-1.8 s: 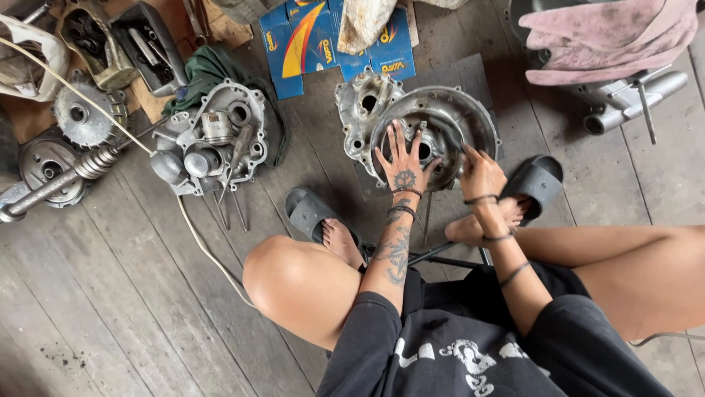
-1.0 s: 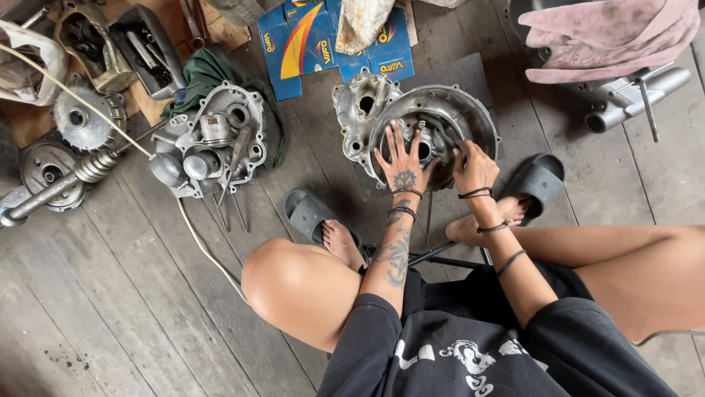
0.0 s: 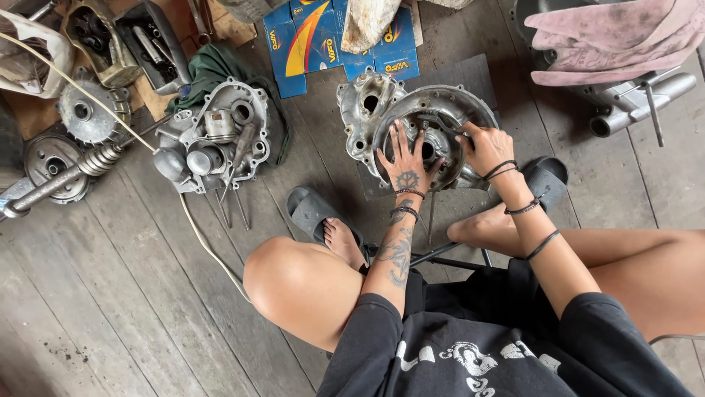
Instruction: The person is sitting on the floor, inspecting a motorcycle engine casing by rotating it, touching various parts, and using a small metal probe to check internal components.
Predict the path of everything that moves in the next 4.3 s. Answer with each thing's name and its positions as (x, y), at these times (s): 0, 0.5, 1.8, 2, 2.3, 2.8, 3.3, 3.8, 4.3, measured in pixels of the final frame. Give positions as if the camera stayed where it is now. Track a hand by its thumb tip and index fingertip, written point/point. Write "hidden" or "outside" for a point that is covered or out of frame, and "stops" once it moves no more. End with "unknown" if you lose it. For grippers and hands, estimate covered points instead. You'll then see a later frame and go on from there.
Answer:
thin metal hand tool: (449, 129) (458, 138) (473, 171) (471, 158) (455, 135) (463, 133) (458, 134) (454, 134) (466, 143)
right hand: (464, 140)/(466, 134) (467, 153)/(468, 145) (477, 173)/(479, 167) (486, 179)/(488, 177) (463, 149)/(461, 140) (469, 152)/(467, 144) (469, 157)/(471, 143) (470, 148)/(468, 136) (473, 161)/(473, 151)

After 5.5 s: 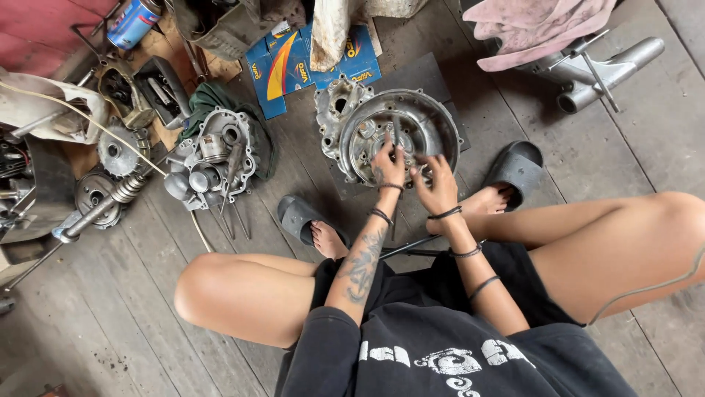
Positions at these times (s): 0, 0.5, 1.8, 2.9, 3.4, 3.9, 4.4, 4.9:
thin metal hand tool: (397, 135) (409, 157) (409, 139) (403, 142) stops
left hand: (402, 146)/(393, 140) (396, 124)/(390, 122) (399, 118)/(402, 119) (392, 122)/(387, 123) (395, 124)/(390, 123) (389, 123)/(396, 124) (399, 126)/(394, 126) (396, 125)/(391, 126)
right hand: (415, 170)/(417, 156) (436, 167)/(453, 144) (436, 177)/(452, 146) stops

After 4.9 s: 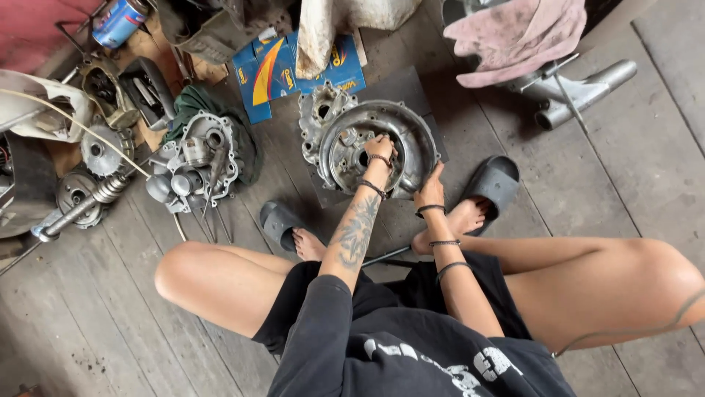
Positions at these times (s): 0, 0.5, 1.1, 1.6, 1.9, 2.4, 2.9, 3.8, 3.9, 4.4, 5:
thin metal hand tool: (394, 154) (396, 156) (401, 157) (403, 151) (401, 151) (401, 153) (395, 150) (356, 138) (381, 157) (439, 148) (427, 119)
left hand: (387, 137)/(383, 137) (382, 135)/(391, 138) (393, 135)/(390, 135) (392, 131)/(389, 130) (395, 132)/(394, 133) (394, 134)/(397, 135) (388, 134)/(388, 132) (370, 147)/(351, 132) (389, 155)/(366, 137) (384, 172)/(346, 133) (387, 184)/(351, 139)
right hand: (423, 191)/(439, 160) (423, 190)/(439, 160) (425, 188)/(440, 157) (428, 187)/(441, 157) (428, 185)/(441, 156) (425, 184)/(440, 154) (427, 187)/(441, 157) (419, 165)/(428, 149) (398, 178)/(400, 161) (441, 169)/(440, 152) (443, 154)/(437, 131)

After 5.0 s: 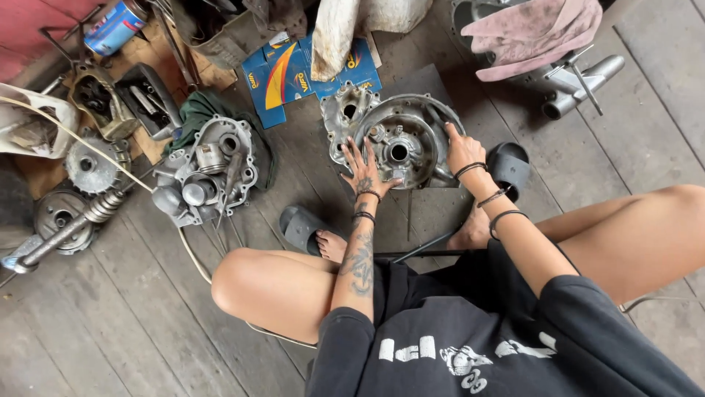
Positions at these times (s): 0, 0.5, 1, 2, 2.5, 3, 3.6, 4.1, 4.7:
thin metal hand tool: (438, 119) (453, 138) (435, 151) (434, 161) (432, 164) (440, 147) (432, 151) (435, 144) (435, 161)
left hand: (403, 185)/(367, 140) (403, 182)/(366, 139) (407, 177)/(366, 144) (411, 177)/(375, 144) (417, 184)/(372, 149) (413, 188)/(375, 150) (413, 184)/(375, 149) (415, 187)/(384, 152) (415, 189)/(383, 152)
right hand: (455, 152)/(449, 131) (457, 174)/(455, 151) (437, 185)/(438, 166) (437, 190)/(439, 173) (430, 191)/(435, 172) (431, 176)/(440, 156) (434, 180)/(437, 163) (434, 173)/(439, 155) (437, 187)/(441, 168)

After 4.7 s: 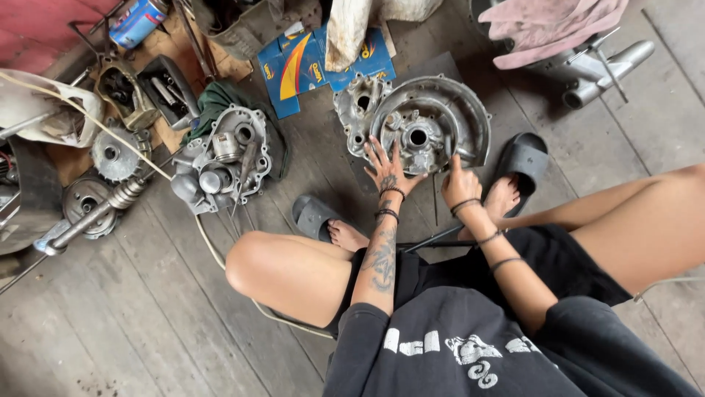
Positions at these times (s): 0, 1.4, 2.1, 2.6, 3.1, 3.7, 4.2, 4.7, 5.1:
thin metal hand tool: (449, 149) (449, 137) (449, 141) (447, 130) (445, 124) (449, 134) (445, 128) (446, 133) (460, 130)
right hand: (450, 176)/(455, 157) (444, 167)/(450, 150) (446, 171)/(450, 148) (446, 160)/(450, 141) (446, 156)/(450, 136) (452, 156)/(452, 144) (444, 159)/(450, 137) (448, 156)/(451, 138) (456, 152)/(459, 139)

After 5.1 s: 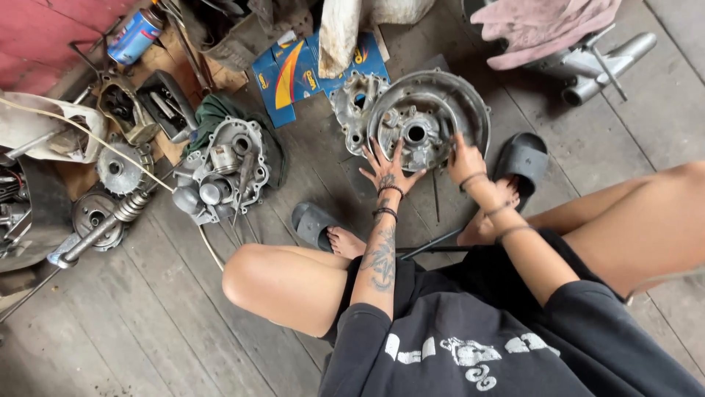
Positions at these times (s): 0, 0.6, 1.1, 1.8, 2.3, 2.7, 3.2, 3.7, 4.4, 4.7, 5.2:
thin metal hand tool: (455, 128) (455, 147) (446, 135) (448, 127) (451, 140) (448, 125) (445, 118) (446, 145) (440, 114) (446, 133) (425, 142)
left hand: (425, 171)/(400, 137) (424, 169)/(398, 136) (424, 169)/(398, 136) (423, 170)/(396, 138) (424, 170)/(398, 137) (424, 168)/(397, 137) (422, 168)/(396, 136) (421, 173)/(398, 138) (421, 174)/(399, 137) (418, 176)/(396, 136) (423, 169)/(377, 136)
right hand: (452, 150)/(454, 137) (456, 150)/(455, 138) (455, 149)/(453, 140) (450, 153)/(450, 142) (451, 154)/(453, 143) (448, 150)/(451, 134) (446, 138)/(449, 126) (452, 163)/(453, 147) (451, 129)/(449, 119) (447, 145)/(447, 137) (428, 149)/(426, 142)

